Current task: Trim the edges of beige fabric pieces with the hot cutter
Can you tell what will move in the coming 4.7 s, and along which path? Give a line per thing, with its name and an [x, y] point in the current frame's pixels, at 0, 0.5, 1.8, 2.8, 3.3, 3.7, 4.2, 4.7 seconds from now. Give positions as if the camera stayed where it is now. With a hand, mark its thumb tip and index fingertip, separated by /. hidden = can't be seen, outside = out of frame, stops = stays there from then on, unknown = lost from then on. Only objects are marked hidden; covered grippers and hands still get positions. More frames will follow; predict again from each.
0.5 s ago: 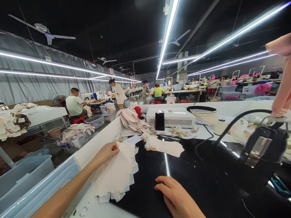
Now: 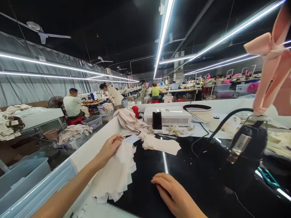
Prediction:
beige fabric piece: [115, 168] [152, 189] [160, 196] [166, 204] [173, 212] [164, 206] [165, 209] [164, 212]
black hot cutter: [243, 153] [243, 153] [243, 153] [243, 153] [243, 153] [243, 153] [225, 145] [201, 141]
left hand: [124, 143]/[123, 140] [158, 169]/[156, 164] [172, 177]/[168, 169] [153, 195]/[151, 203] [183, 210]/[182, 212] [192, 216]/[193, 217] [200, 217]/outside [200, 216]/[203, 216]
right hand: [158, 185]/[150, 185] [162, 188]/[156, 201] [177, 206]/[161, 203] outside/[177, 215] unknown

